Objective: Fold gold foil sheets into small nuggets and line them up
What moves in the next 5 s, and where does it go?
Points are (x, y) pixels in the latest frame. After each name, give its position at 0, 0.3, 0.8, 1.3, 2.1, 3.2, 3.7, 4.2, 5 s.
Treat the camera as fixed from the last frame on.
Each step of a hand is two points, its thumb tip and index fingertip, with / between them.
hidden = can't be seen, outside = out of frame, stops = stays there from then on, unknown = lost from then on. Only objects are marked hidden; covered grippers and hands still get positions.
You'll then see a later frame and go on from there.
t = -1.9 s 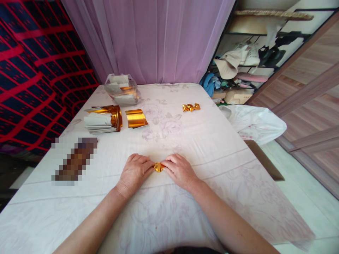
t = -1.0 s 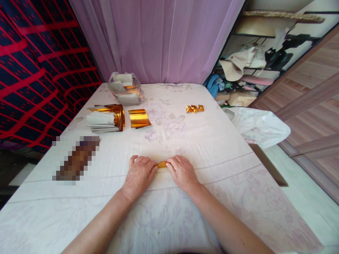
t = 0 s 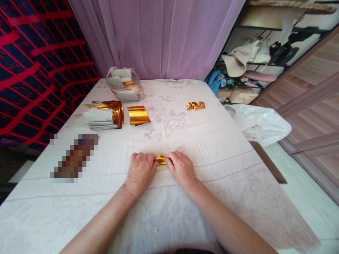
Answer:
left hand: (156, 162)/(153, 162) (156, 162)/(155, 161) (157, 162)/(157, 161) (157, 162)/(157, 161) (152, 162)/(150, 163) (153, 156)/(153, 154) (158, 166)/(161, 161) (162, 168)/(160, 162) (153, 167)/(154, 156)
right hand: (166, 158)/(168, 161) (167, 158)/(167, 160) (162, 162)/(166, 161) (171, 161)/(169, 162) (170, 162)/(163, 157) (169, 171)/(165, 169) (168, 171)/(163, 171) (169, 170)/(164, 170) (165, 171)/(162, 172)

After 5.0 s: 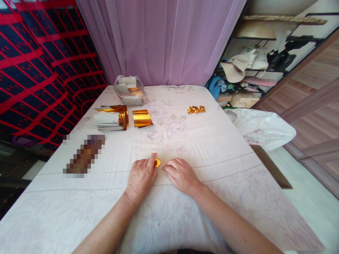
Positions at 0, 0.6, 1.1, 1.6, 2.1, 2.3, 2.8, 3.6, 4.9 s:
left hand: (155, 167)/(157, 156) (153, 166)/(155, 154) (148, 163)/(152, 151) (148, 162)/(151, 156) (149, 165)/(152, 159) stops
right hand: (167, 171)/(164, 172) (167, 170)/(164, 173) (164, 169)/(159, 168) (157, 166)/(154, 168) (155, 166)/(156, 169) (156, 165)/(156, 168) (156, 163)/(156, 167) (155, 163)/(155, 166) (156, 166)/(155, 168)

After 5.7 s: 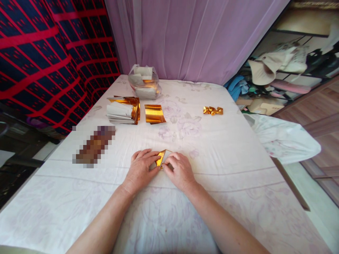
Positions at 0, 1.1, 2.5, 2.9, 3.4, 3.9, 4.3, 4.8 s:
left hand: (158, 165)/(162, 157) (159, 166)/(162, 157) (154, 159)/(157, 158) (158, 170)/(160, 167) (159, 177)/(163, 168) stops
right hand: (164, 164)/(165, 166) (167, 162)/(165, 164) (175, 162)/(170, 163) (167, 169)/(163, 170) (170, 166)/(167, 167) (171, 165)/(168, 167) (173, 166)/(168, 166) (169, 165)/(167, 165)

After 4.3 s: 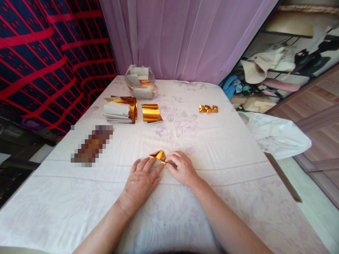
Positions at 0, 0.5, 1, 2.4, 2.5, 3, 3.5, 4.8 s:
left hand: (159, 176)/(163, 165) (159, 175)/(163, 165) (159, 175)/(162, 165) (157, 175)/(162, 166) (157, 175)/(162, 166) (159, 171)/(162, 168) (159, 170)/(162, 167) (157, 168)/(157, 163)
right hand: (171, 163)/(166, 163) (166, 162)/(165, 162) (166, 161)/(165, 162) (170, 165)/(163, 163) (168, 165)/(163, 163) (165, 165)/(163, 166) (163, 167)/(162, 166) (164, 163)/(163, 166)

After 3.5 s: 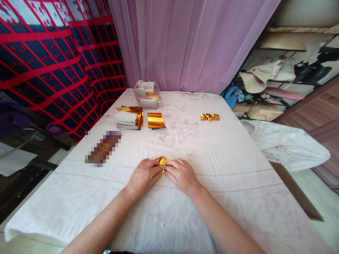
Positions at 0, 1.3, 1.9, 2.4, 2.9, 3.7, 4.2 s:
left hand: (161, 173)/(164, 171) (160, 171)/(159, 167) (158, 164)/(158, 165) (159, 162)/(158, 162) (159, 159)/(157, 160) stops
right hand: (165, 171)/(164, 169) (166, 167)/(165, 170) (170, 164)/(169, 167) (170, 163)/(169, 166) (168, 162)/(168, 165) (168, 163)/(168, 163) (165, 162)/(166, 165)

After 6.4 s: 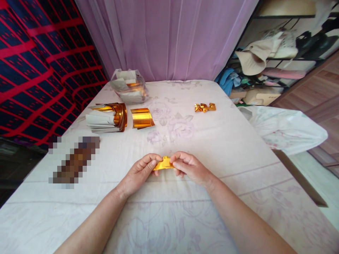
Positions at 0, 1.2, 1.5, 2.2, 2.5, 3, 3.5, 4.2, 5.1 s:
left hand: (158, 162)/(162, 161) (158, 165)/(159, 159) (153, 166)/(157, 158) (154, 164)/(155, 167) (154, 164)/(155, 168) (153, 163)/(153, 168) (154, 166)/(154, 171) (155, 166)/(156, 173) (155, 165)/(154, 169)
right hand: (172, 164)/(170, 164) (170, 160)/(167, 162) (169, 162)/(164, 163) (171, 161)/(171, 165) (170, 162)/(171, 168) (169, 165)/(169, 170) (170, 165)/(170, 170) (170, 166)/(169, 172) (169, 165)/(171, 173)

